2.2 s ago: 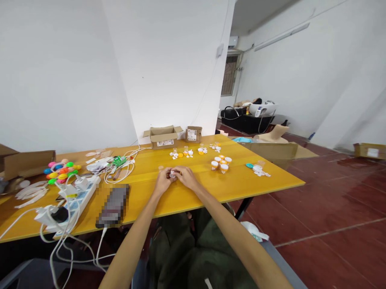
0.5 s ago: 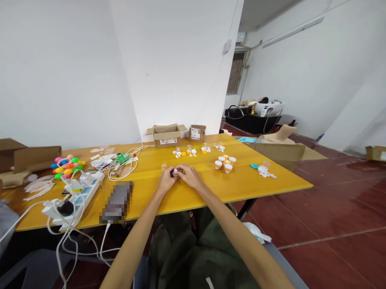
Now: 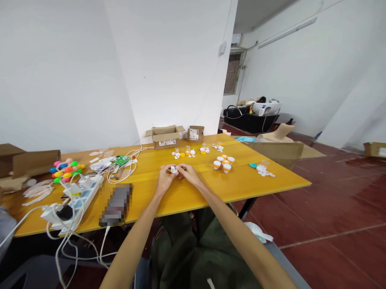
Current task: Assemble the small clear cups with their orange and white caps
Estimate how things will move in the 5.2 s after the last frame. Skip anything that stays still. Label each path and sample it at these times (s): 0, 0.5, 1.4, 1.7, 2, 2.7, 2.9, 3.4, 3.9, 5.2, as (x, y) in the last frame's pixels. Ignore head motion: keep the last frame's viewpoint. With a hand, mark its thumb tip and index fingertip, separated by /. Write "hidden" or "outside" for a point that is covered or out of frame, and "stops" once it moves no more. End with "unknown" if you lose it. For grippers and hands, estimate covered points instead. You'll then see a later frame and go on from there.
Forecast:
orange and white cap assembly: (174, 169) (174, 168) (175, 169) (175, 170) (176, 170) (175, 170) (175, 170) (174, 170) (181, 163) (176, 165)
small clear cup: (162, 167) (162, 167) (162, 167) (162, 167) (162, 167) (162, 167) (162, 167) (162, 167) (162, 167) (172, 165)
left hand: (177, 173)/(176, 167) (178, 172)/(176, 166) (178, 172)/(176, 167) (177, 173)/(177, 168) (177, 174)/(177, 168) (177, 174)/(177, 168) (177, 175)/(177, 168) (177, 173)/(176, 168) (164, 168)/(161, 162) (175, 164)/(171, 163)
right hand: (174, 167)/(173, 170) (174, 168)/(175, 168) (175, 167)/(175, 168) (176, 166)/(175, 169) (176, 164)/(175, 171) (174, 163)/(174, 173) (174, 161)/(174, 174) (174, 167)/(174, 173) (178, 161)/(180, 164) (173, 170)/(175, 164)

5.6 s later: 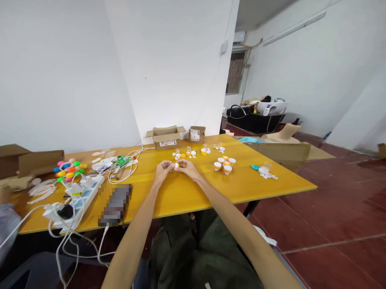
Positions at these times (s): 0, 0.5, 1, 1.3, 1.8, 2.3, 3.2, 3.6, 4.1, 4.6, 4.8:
left hand: (175, 165)/(172, 164) (174, 166)/(171, 165) (175, 168)/(172, 165) (173, 164)/(171, 164) (172, 162)/(171, 170) (171, 161)/(169, 173) (172, 162)/(170, 172) (175, 164)/(173, 166) (174, 161)/(171, 172) (174, 163)/(173, 167) (173, 161)/(171, 171)

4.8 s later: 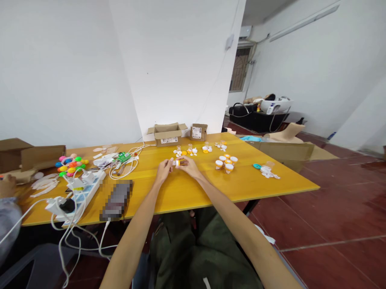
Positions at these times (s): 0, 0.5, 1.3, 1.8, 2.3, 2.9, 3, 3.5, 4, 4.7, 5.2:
left hand: (174, 158)/(171, 168) (175, 160)/(173, 165) (177, 165)/(175, 164) (173, 158)/(172, 166) (173, 159)/(171, 165) (174, 161)/(171, 160) (173, 160)/(171, 161) stops

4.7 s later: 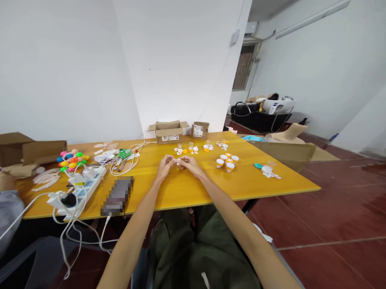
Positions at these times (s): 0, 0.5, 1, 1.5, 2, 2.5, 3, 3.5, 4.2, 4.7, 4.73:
orange and white cap assembly: (179, 161) (179, 162) (179, 162) (178, 161) (179, 160) (190, 161) hidden hidden (226, 157) stops
small clear cup: (174, 161) (175, 161) (175, 161) (176, 162) (177, 163) (189, 165) (210, 161) hidden hidden (225, 161) (225, 161)
bunch of capped clear cups: (227, 161) (227, 161) (227, 161) (227, 161) (227, 161) (227, 161) (227, 161) (234, 160) stops
right hand: (175, 162)/(177, 162) (176, 162)/(177, 163) (175, 163)/(177, 163) (175, 165)/(178, 162) (175, 162)/(177, 159) (188, 165)/(186, 164) (208, 159)/(207, 158) (214, 158)/(215, 157) (207, 156)/(211, 150) (185, 165)/(188, 156) (184, 164)/(187, 155)

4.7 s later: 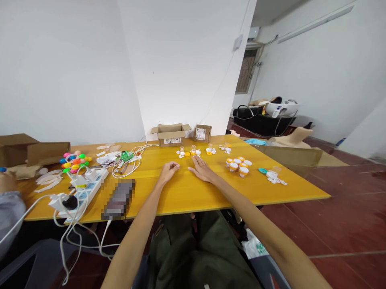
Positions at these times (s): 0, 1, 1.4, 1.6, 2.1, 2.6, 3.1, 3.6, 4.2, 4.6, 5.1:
small clear cup: (182, 149) hidden hidden hidden hidden hidden hidden hidden (173, 167) stops
bunch of small white cap parts: (180, 153) (180, 153) (180, 156) (180, 155) (177, 152) (172, 159) hidden hidden hidden (178, 169) (179, 171)
left hand: (180, 166)/(179, 168) (171, 163)/(172, 164) (171, 163)/(172, 164) (171, 163)/(172, 164) (171, 163)/(171, 164) (169, 163)/(170, 164) (167, 164)/(167, 163) (170, 164)/(169, 163) (170, 168)/(170, 164) (169, 171)/(170, 165) (168, 172)/(171, 165)
right hand: (186, 168)/(189, 159) (173, 146)/(176, 141) (172, 150)/(176, 145) (173, 151)/(177, 145) (175, 154)/(174, 151) (169, 161)/(168, 162) (168, 169)/(166, 170) (169, 170)/(166, 168) (169, 174)/(168, 166) (170, 176)/(169, 165) (172, 164)/(170, 163)

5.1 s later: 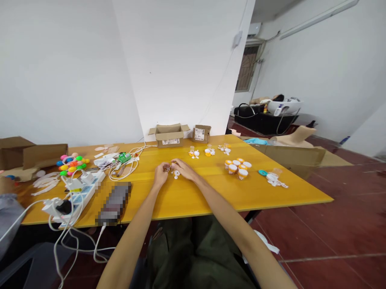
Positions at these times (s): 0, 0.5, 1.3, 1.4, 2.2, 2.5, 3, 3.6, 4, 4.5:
small clear cup: (173, 166) (172, 165) (174, 167) (174, 167) (174, 167) (177, 166) stops
left hand: (166, 174)/(169, 167) (165, 173)/(170, 167) (173, 169)/(173, 168) (173, 169)/(173, 168) (174, 171)/(174, 167) (174, 171)/(175, 167) (173, 170)/(174, 167) (166, 170)/(171, 168) (165, 169)/(168, 168) (163, 171)/(168, 166)
right hand: (170, 165)/(168, 164) (172, 162)/(169, 164) (178, 171)/(178, 168) (179, 172)/(178, 169) (175, 167)/(174, 165) (175, 169)/(174, 167) (176, 164)/(176, 163) (176, 165)/(176, 162) (178, 168)/(180, 164) (174, 170)/(176, 169)

